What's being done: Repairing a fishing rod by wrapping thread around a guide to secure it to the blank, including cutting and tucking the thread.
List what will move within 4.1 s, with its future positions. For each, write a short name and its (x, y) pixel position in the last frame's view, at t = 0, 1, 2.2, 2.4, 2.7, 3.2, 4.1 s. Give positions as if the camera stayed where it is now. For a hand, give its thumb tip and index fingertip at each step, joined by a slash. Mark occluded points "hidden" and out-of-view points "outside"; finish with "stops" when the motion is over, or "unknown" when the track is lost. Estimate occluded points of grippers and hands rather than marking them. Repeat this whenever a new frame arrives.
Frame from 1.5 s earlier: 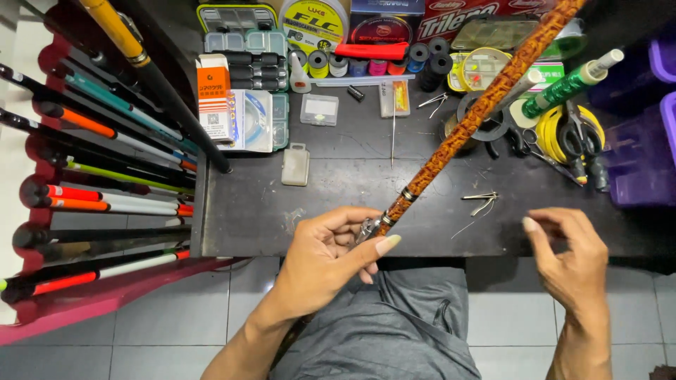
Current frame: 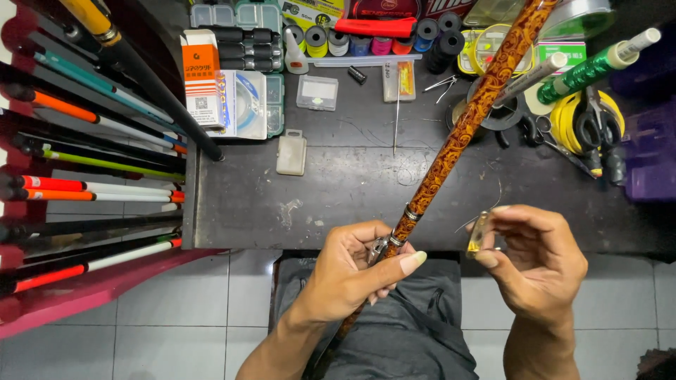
orange patterned fishing rod: (413, 213) (406, 213) (403, 227) (404, 226) (405, 223) (405, 218) (406, 212)
silver nail clipper: (478, 234) (456, 249) (432, 273) (432, 273) (430, 270) (428, 265) (427, 254)
left hand: (419, 258)/(409, 262) (410, 258)/(394, 238) (401, 284)/(395, 284) (403, 283)/(398, 284) (404, 283)/(397, 280) (403, 273)/(403, 272) (405, 265)/(409, 260)
right hand: (480, 255)/(503, 216) (456, 272)/(492, 239) (426, 297)/(472, 284) (428, 298)/(472, 284) (426, 294)/(471, 283) (425, 286)/(467, 273) (429, 281)/(466, 263)

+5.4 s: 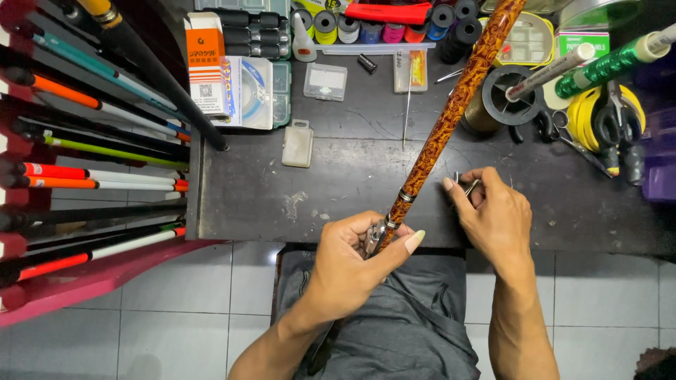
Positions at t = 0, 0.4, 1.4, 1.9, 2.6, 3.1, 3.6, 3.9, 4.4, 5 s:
orange patterned fishing rod: (407, 196) (399, 199) (378, 207) (372, 210) (375, 205) (385, 201) (393, 204) (403, 204) (420, 203) (427, 204)
silver nail clipper: (465, 187) (464, 195) (464, 195) (464, 195) (464, 195) (462, 192) (449, 235) (448, 241) (467, 262) (438, 265)
left hand: (418, 237)/(409, 243) (411, 237)/(407, 241) (395, 245)/(389, 251) (393, 249)/(388, 247) (330, 228)/(365, 204) (339, 229)/(369, 211) (344, 231)/(374, 214) (355, 230)/(383, 214) (396, 259)/(402, 218) (401, 257)/(412, 219)
right hand: (449, 183)/(465, 187) (431, 255)/(401, 214) unknown

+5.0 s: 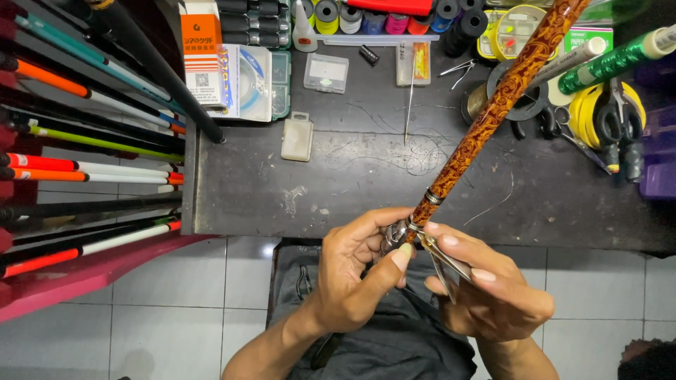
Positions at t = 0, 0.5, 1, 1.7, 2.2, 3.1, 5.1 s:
orange patterned fishing rod: (433, 197) (434, 198) (433, 197) (432, 196) (426, 194) (452, 206) (576, 296)
silver nail clipper: (445, 260) (443, 260) (441, 259) (440, 258) (469, 203) (453, 205) (453, 205)
left hand: (406, 252)/(417, 214) (405, 252)/(417, 217) (406, 254)/(417, 217) (405, 252)/(415, 218) (392, 239)/(406, 194) (394, 207)/(449, 204) (293, 271)/(302, 253)
right hand: (435, 292)/(485, 275) (437, 289)/(486, 278) (436, 288)/(476, 274) (441, 283)/(480, 272) (461, 209)/(489, 179) (513, 183)/(466, 163) outside

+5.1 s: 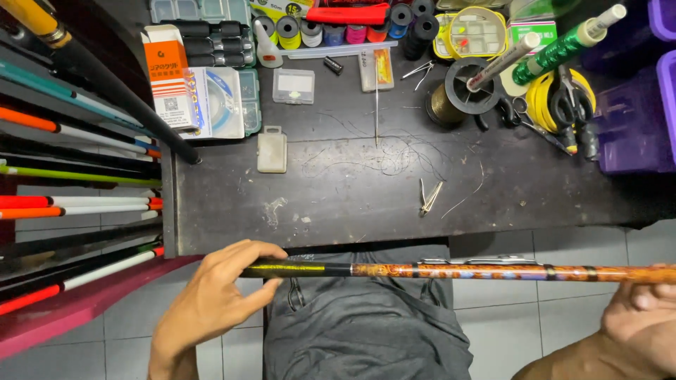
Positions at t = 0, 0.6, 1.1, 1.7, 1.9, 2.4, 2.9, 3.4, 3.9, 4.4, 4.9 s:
orange patterned fishing rod: (549, 272) (460, 217) (445, 207) (445, 196) (445, 194) (442, 189) stops
silver nail clipper: (430, 197) (430, 197) (430, 197) (430, 197) (430, 197) (431, 201) (426, 223) (340, 133) stops
left hand: (276, 280)/(284, 260) (255, 231)/(255, 206) (244, 220)/(245, 200) (243, 208)/(240, 188) (256, 209)/(240, 182) (438, 217)/(432, 201) (419, 233)/(417, 234) (339, 137)/(331, 143) (369, 150)/(359, 138) outside/(611, 365) outside/(654, 366)
right hand: outside/(666, 287) (546, 209)/(529, 235) (527, 194)/(518, 216) (531, 184)/(521, 203) (534, 181)/(515, 197) (532, 173)/(516, 190) (527, 177)/(517, 188) (514, 176)/(508, 192) (510, 182)/(499, 198) (506, 183)/(499, 200) (512, 182)/(501, 201)

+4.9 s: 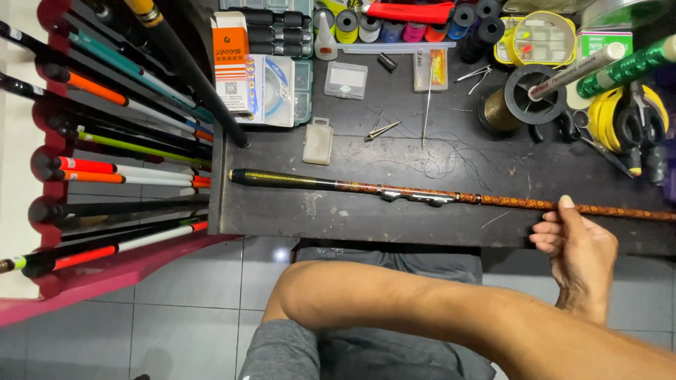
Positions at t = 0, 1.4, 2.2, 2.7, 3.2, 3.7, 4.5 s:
gold thread spool with a white marker through it: (522, 101) (543, 95) (610, 107) (608, 102) (612, 100) (595, 95) (567, 96)
left hand: outside (466, 184)/(455, 193) (525, 177)/(509, 144) (563, 177)/(550, 164) (287, 279)/(308, 301) unknown
right hand: (562, 198)/(546, 216) (525, 111)/(595, 51) (642, 124)/outside (614, 133)/outside (610, 118)/outside (583, 116)/outside (549, 118)/(625, 59)

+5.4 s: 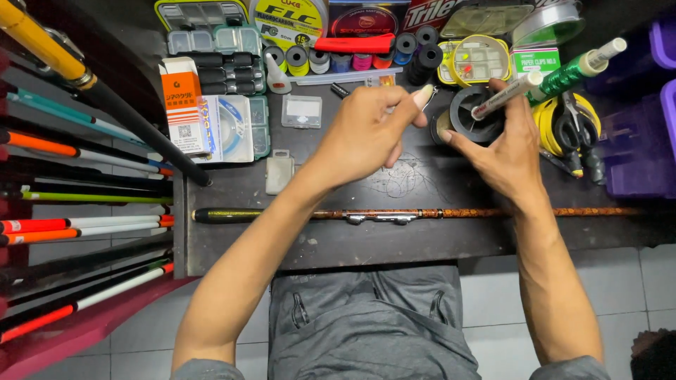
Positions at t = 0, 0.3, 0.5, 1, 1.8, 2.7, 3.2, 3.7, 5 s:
left hand: (421, 103)/(422, 135) (487, 108)/(472, 152) (502, 131)/(490, 168) (424, 123)/(404, 149) (350, 140)/(344, 126) (243, 240)/(252, 238) (242, 236)/(253, 245) (241, 236)/(254, 243) (374, 220)/(362, 229)
right hand: (446, 134)/(492, 82) (458, 141)/(530, 87) (477, 167)/(504, 113) (487, 141)/(489, 168) (486, 166)/(488, 166) (529, 218)/(499, 233) (517, 222)/(502, 246) (498, 225)/(511, 257) (491, 226)/(493, 250)

